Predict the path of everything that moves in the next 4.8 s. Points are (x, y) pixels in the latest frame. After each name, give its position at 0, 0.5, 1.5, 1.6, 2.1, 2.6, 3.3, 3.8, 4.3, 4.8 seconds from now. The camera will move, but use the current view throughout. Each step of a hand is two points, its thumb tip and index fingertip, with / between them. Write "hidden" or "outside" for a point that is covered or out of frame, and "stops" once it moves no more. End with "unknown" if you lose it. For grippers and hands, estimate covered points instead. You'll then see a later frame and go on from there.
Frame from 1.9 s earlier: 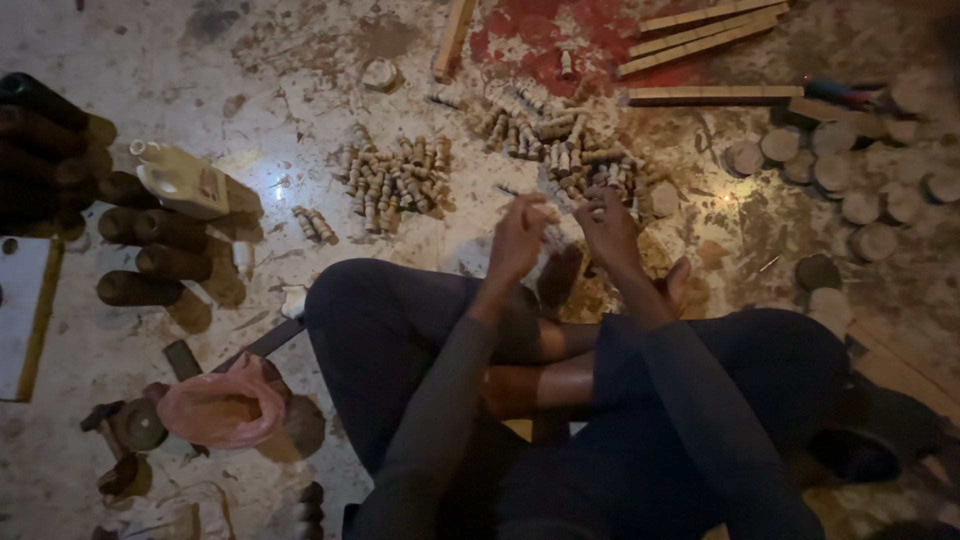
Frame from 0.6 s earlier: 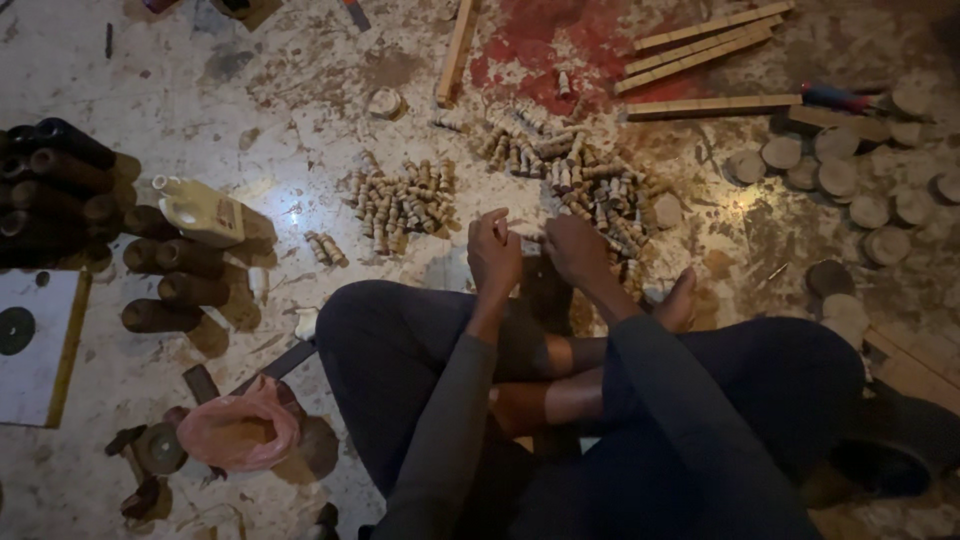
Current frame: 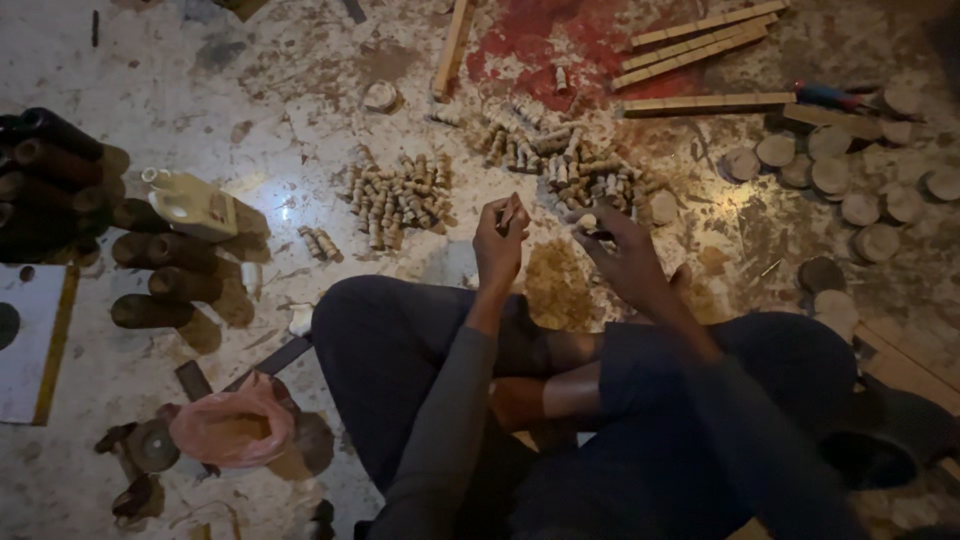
small turned wooden spindle: (586, 222) (562, 230) (566, 229) (562, 231) (568, 229) (564, 232) (565, 221) (559, 222) (557, 226) (551, 233)
reddish-brown sandpaper piece: (511, 213) (526, 218) (549, 215) (545, 213) (554, 209) (552, 219) (548, 216) (541, 215) stops
left hand: (521, 208)/(516, 198) (530, 213)/(530, 208) (536, 204)/(550, 193) (531, 204)/(543, 191) (547, 208)/(553, 197) (552, 212)/(563, 206) (544, 208)/(564, 211) (536, 205)/(555, 204) stops
right hand: (575, 238)/(572, 218) (572, 237)/(571, 226) (576, 226)/(565, 239) (575, 223)/(564, 241) (568, 218)/(573, 242) (561, 222)/(557, 237) (571, 231)/(573, 237) (567, 225)/(567, 241) (561, 229)/(561, 234) (553, 241)/(555, 231)

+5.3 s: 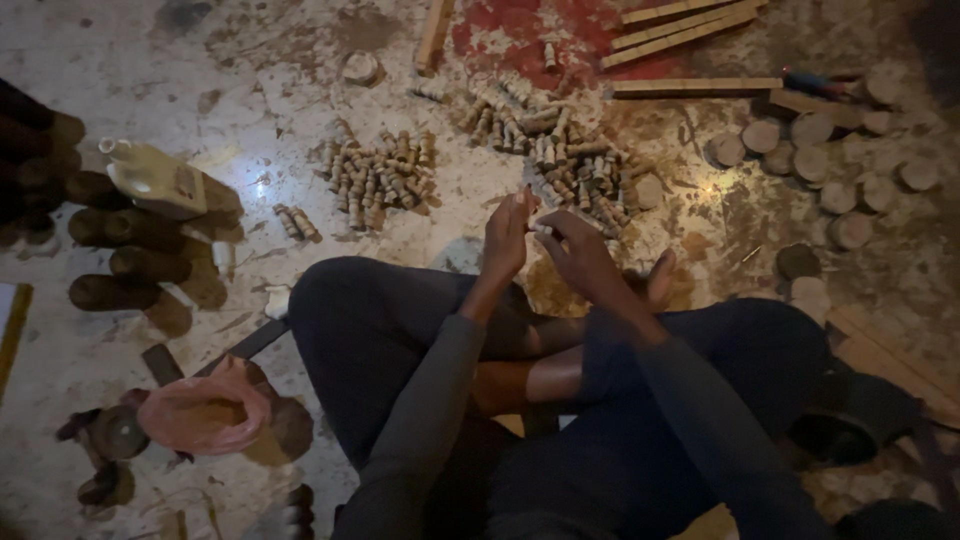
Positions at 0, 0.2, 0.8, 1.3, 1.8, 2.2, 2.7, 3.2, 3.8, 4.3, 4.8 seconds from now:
small turned wooden spindle: (540, 228) (540, 224) (539, 233) (551, 204) (550, 213) (548, 212) (547, 214) (545, 213) (543, 208) (533, 216) (539, 204)
reddish-brown sandpaper piece: (526, 201) (523, 197) (533, 210) (507, 193) (531, 199) (538, 198) (538, 203) (532, 200) (528, 199) stops
left hand: (521, 191)/(538, 200) (519, 190)/(531, 200) (535, 192)/(548, 207) (491, 177)/(521, 179) (538, 196)/(543, 191) (537, 193)/(548, 181) (539, 197)/(547, 196) (528, 193)/(537, 191) (529, 194)/(535, 190) (510, 186)/(531, 199) (509, 186)/(540, 195)
right hand: (539, 235)/(541, 226) (536, 226)/(535, 226) (540, 240)/(537, 228) (557, 206)/(552, 198) (551, 218)/(553, 212) (552, 218)/(555, 206) (547, 220)/(548, 218) (542, 214)/(546, 231) (548, 206)/(543, 228) (540, 224)/(542, 214) (547, 211)/(545, 211)

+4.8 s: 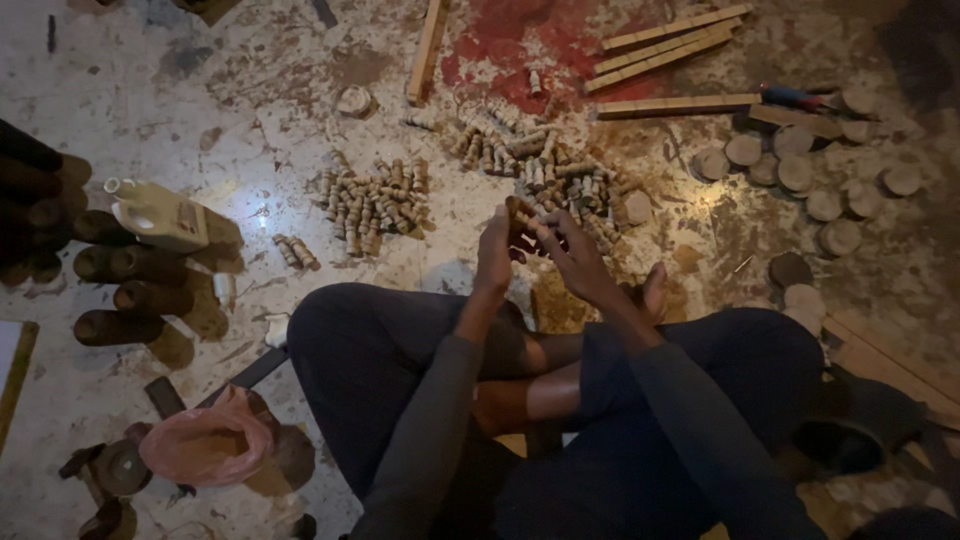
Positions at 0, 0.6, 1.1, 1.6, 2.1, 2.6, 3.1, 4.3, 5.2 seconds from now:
small turned wooden spindle: (533, 224) (543, 226) (551, 220) (539, 218) (541, 227) (549, 227) (541, 239) (532, 238) (527, 253)
reddish-brown sandpaper piece: (518, 214) (531, 214) (502, 205) (496, 215) (529, 218) (546, 216) (535, 225) (522, 224) (512, 224)
left hand: (501, 207)/(533, 215) (530, 222)/(530, 202) (498, 206)/(502, 192) (492, 220)/(490, 219) (520, 232)/(529, 204) (526, 240)/(534, 214) (524, 225)/(526, 212) (514, 220)/(521, 216) (499, 220)/(523, 226)
right hand: (541, 230)/(539, 230) (545, 232)/(551, 224) (551, 222)/(552, 232) (545, 230)/(543, 233) (540, 232)/(542, 241) (551, 229)/(549, 244) (542, 231)/(540, 250) (535, 236)/(523, 248) (532, 264)/(539, 252)

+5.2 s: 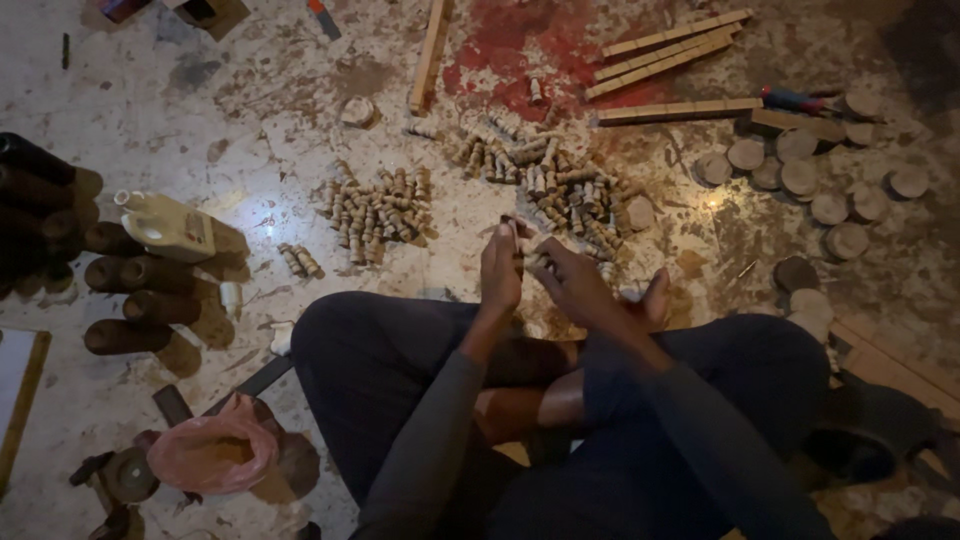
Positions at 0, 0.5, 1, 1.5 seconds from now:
right hand: (535, 270)/(542, 258) (540, 243)/(531, 256) (535, 257)/(541, 251) (528, 258)/(534, 242)

